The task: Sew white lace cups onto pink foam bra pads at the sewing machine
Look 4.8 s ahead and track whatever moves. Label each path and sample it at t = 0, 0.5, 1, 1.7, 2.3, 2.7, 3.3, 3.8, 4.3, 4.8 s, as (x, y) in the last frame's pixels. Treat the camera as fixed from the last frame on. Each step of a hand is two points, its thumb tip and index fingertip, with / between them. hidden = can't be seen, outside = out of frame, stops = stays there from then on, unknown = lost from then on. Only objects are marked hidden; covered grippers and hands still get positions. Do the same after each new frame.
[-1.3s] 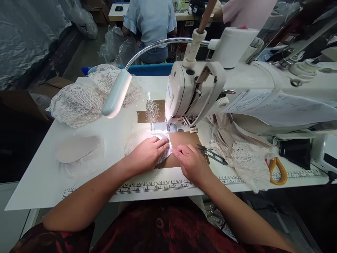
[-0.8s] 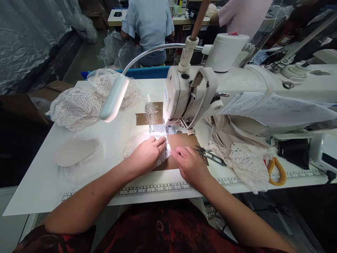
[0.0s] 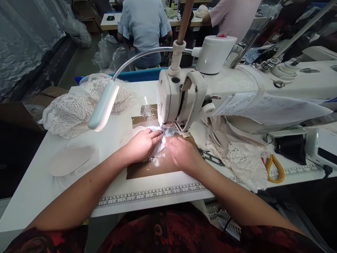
pink foam bra pad with white lace: (148, 138) (145, 134) (143, 129) (150, 158) (151, 156) (151, 156) (149, 152) (150, 150) (149, 146) (148, 140)
left hand: (154, 143)/(163, 136) (157, 145)/(164, 141) (154, 138)/(162, 132) (158, 143)/(160, 140) (162, 146)/(164, 138) (161, 147)/(165, 139) (159, 144)/(162, 137) (160, 149)/(164, 143) (159, 148)/(165, 140) (159, 146)/(165, 141)
right hand: (174, 150)/(168, 150) (174, 147)/(166, 144) (173, 144)/(164, 139) (174, 143)/(164, 140) (173, 144)/(166, 143) (172, 147)/(166, 146) (166, 155)/(163, 153) (168, 148)/(164, 145) (169, 145)/(165, 142) (169, 144)/(165, 142)

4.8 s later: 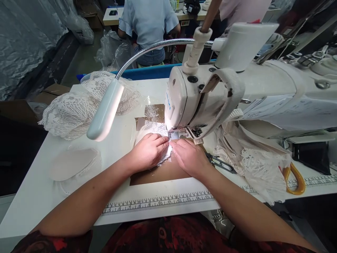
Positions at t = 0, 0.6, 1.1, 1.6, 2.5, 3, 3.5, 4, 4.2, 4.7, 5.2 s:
pink foam bra pad with white lace: (153, 143) (151, 137) (150, 136) (152, 134) (152, 132) stops
left hand: (165, 150)/(171, 144) (164, 146)/(169, 138) (166, 156)/(170, 147) (164, 155)/(170, 148) (166, 153)/(170, 142) (165, 147)/(162, 148) (165, 147)/(163, 148) (167, 149)/(164, 150) (168, 150)/(165, 148) stops

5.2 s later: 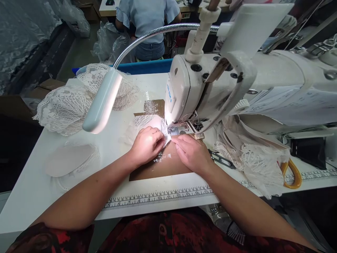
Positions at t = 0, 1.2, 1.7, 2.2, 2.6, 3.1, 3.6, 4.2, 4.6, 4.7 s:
pink foam bra pad with white lace: (152, 126) (150, 123) (151, 123) (150, 121) (148, 117) (140, 122) (131, 120) stops
pink foam bra pad with white lace: (69, 160) (69, 160) (69, 160) (69, 160) (69, 160) (69, 160) (54, 170) (165, 166) (169, 162) (169, 161)
left hand: (165, 140)/(162, 143) (168, 143)/(166, 139) (168, 143)/(167, 138) (167, 139)/(166, 135) (163, 133)/(162, 128) (153, 127)/(150, 118) (70, 155)/(60, 155) (163, 155)/(168, 140) (163, 139)/(166, 136) (162, 137)/(165, 135)
right hand: (179, 145)/(171, 139) (178, 141)/(171, 136) (178, 144)/(171, 142) (177, 144)/(170, 140) (177, 143)/(169, 139) (175, 144)/(168, 140) (177, 145)/(168, 141) (174, 165)/(176, 169) (175, 151)/(173, 150) (175, 149)/(173, 148)

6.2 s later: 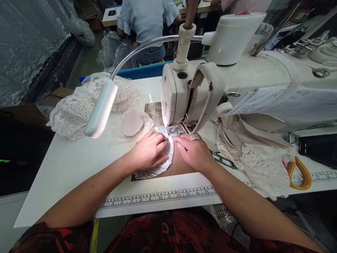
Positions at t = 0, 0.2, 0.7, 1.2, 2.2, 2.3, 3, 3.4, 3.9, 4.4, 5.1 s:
pink foam bra pad with white lace: (156, 156) (156, 156) (153, 153) (153, 149) (155, 145) (155, 144) (154, 138) (153, 136) (153, 136) (153, 134) (152, 133)
left hand: (166, 155)/(170, 144) (166, 156)/(169, 145) (165, 151)/(168, 141) (163, 147)/(171, 143) (165, 145)/(170, 138) (165, 145)/(170, 138) (164, 151)/(167, 141) (162, 146)/(159, 149) (161, 150)/(166, 143) (161, 149)/(167, 140) (159, 151)/(167, 150)
right hand: (181, 143)/(172, 140) (180, 144)/(172, 140) (178, 145)/(170, 144) (177, 145)/(169, 142) (177, 143)/(170, 140) (177, 143)/(170, 140) (179, 144)/(170, 138) (178, 144)/(170, 142) (178, 148)/(169, 145) (178, 145)/(170, 140) (177, 155)/(168, 154)

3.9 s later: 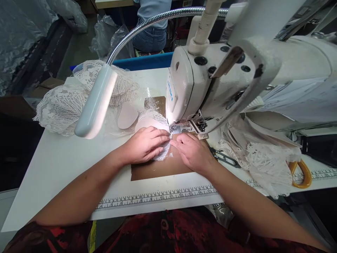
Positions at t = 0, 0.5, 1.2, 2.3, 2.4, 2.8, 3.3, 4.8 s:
pink foam bra pad with white lace: (154, 134) (154, 131) (153, 130) (153, 130) (153, 129) (153, 127) (151, 124) (155, 144)
left hand: (163, 149)/(168, 141) (162, 148)/(169, 137) (161, 149)/(168, 148) (165, 145)/(170, 139) (166, 144)/(171, 138) (166, 143)/(170, 134) (163, 141)/(170, 135) (167, 158)/(164, 140)
right hand: (180, 146)/(170, 143) (180, 143)/(172, 138) (180, 154)/(169, 152) (177, 154)/(170, 153) (178, 154)/(170, 153) (180, 150)/(172, 149) (182, 142)/(171, 136) (183, 141)/(175, 136)

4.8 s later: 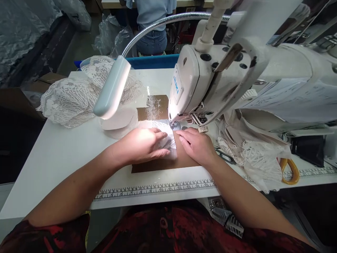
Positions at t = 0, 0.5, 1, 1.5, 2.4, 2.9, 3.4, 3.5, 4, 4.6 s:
pink foam bra pad with white lace: (156, 138) (154, 136) (155, 137) (154, 136) (160, 132) (153, 127) (151, 125) (150, 124) (147, 119) (136, 122)
left hand: (168, 151)/(165, 135) (169, 144)/(167, 147) (171, 146)/(173, 143) (169, 145)/(172, 137) (160, 139)/(175, 131) unknown
right hand: (183, 137)/(176, 133) (182, 141)/(173, 132) (176, 148)/(173, 143) (176, 149)/(174, 149) (170, 147)/(173, 141) (175, 148)/(177, 147) (176, 147)/(172, 141) (175, 146)/(171, 140) (171, 142)/(167, 134) (217, 155)/(205, 147)

